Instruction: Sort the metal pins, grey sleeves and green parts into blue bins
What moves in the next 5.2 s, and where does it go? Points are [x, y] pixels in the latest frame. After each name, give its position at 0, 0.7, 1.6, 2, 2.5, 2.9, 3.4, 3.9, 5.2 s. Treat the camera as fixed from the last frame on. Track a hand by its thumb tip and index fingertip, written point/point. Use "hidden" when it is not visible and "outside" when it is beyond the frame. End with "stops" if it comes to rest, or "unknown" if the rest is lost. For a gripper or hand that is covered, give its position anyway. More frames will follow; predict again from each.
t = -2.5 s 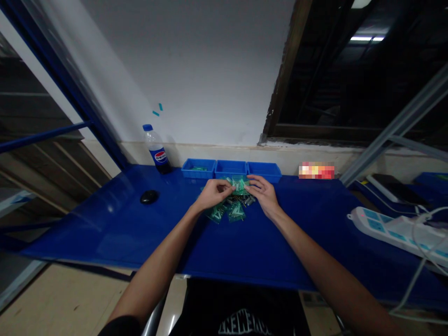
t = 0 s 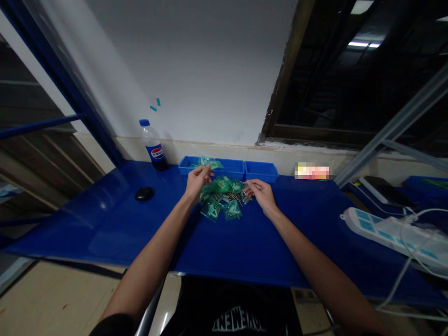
small green plastic bag of parts: [212, 164] [203, 163] [203, 163] hidden hidden hidden hidden hidden hidden
small green plastic bag of parts: [225, 185] [227, 185] [236, 183] [206, 159] [203, 163] [203, 163] [203, 163] hidden hidden
small green plastic bag of parts: [233, 211] [233, 211] [233, 211] [233, 211] [232, 202] [236, 187] [233, 189] [204, 164] [203, 163]
small green plastic bag of parts: hidden hidden hidden hidden hidden hidden hidden [224, 185] [235, 186]
left hand: [213, 165]/[211, 174] [221, 178]/[223, 177] [232, 185]/[227, 190] [206, 164]/[207, 167] [218, 172]/[221, 175] [223, 175]/[224, 178] [230, 185]/[224, 192] [209, 164]/[210, 166] [230, 184]/[228, 176]
right hand: [247, 181]/[245, 185] [240, 195]/[236, 187] [242, 185]/[243, 177] [235, 198]/[236, 192] [232, 209]/[234, 197] [239, 191]/[242, 183] [241, 187]/[241, 181] [242, 186]/[241, 184] [239, 189]/[239, 183]

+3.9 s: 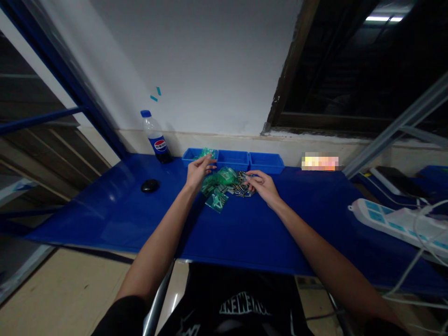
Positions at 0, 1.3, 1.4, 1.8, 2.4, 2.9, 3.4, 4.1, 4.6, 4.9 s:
small green plastic bag of parts: [228, 176] [240, 177] [240, 177] [231, 163] [208, 155] [208, 155] [208, 155] hidden hidden hidden
small green plastic bag of parts: hidden hidden hidden hidden [230, 178] [234, 180] [236, 174] [221, 159] [207, 154] [207, 154]
left hand: [213, 155]/[214, 158] [235, 175]/[232, 167] [237, 179]/[235, 173] [230, 166]/[227, 175] [227, 180]/[229, 171] [228, 181]/[230, 169] [231, 170]/[231, 164] [221, 159]/[220, 166] [228, 172]/[229, 170] [230, 178]/[232, 176]

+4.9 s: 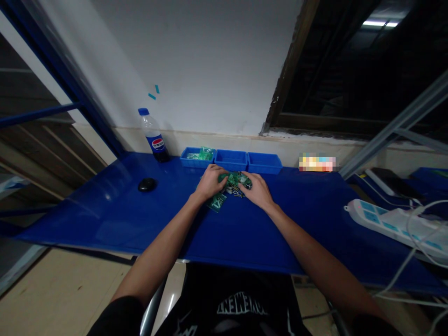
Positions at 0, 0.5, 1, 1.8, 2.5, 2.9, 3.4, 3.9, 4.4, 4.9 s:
small green plastic bag of parts: [239, 179] [245, 171] [223, 163] [207, 153] [207, 153] [207, 153] [207, 153] [207, 153] hidden hidden
small green plastic bag of parts: hidden hidden [230, 179] [230, 179] [230, 177] [230, 177] [235, 174] [240, 179] [209, 152] [206, 153]
left hand: [228, 177]/[230, 176] [234, 175]/[234, 171] [222, 162]/[222, 168] [226, 178]/[224, 169] [231, 183]/[231, 170] [232, 185]/[232, 170] [234, 176]/[233, 164] [241, 180]/[234, 187] [213, 154]/[214, 157] [218, 166]/[220, 164]
right hand: [241, 184]/[241, 172] [250, 172]/[250, 168] [248, 172]/[249, 170] [249, 172]/[249, 171] [249, 172]/[249, 172] [248, 172]/[248, 172] [247, 174]/[248, 171] [246, 175]/[247, 173] [249, 173]/[248, 173] [244, 171]/[244, 171]

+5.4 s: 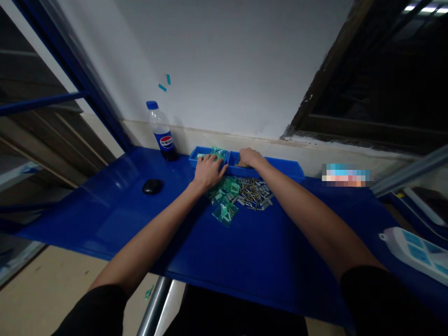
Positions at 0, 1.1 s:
left hand: [227, 165]/[223, 163] [216, 174]/[217, 174]
right hand: [236, 169]/[239, 160] [224, 157]/[225, 157]

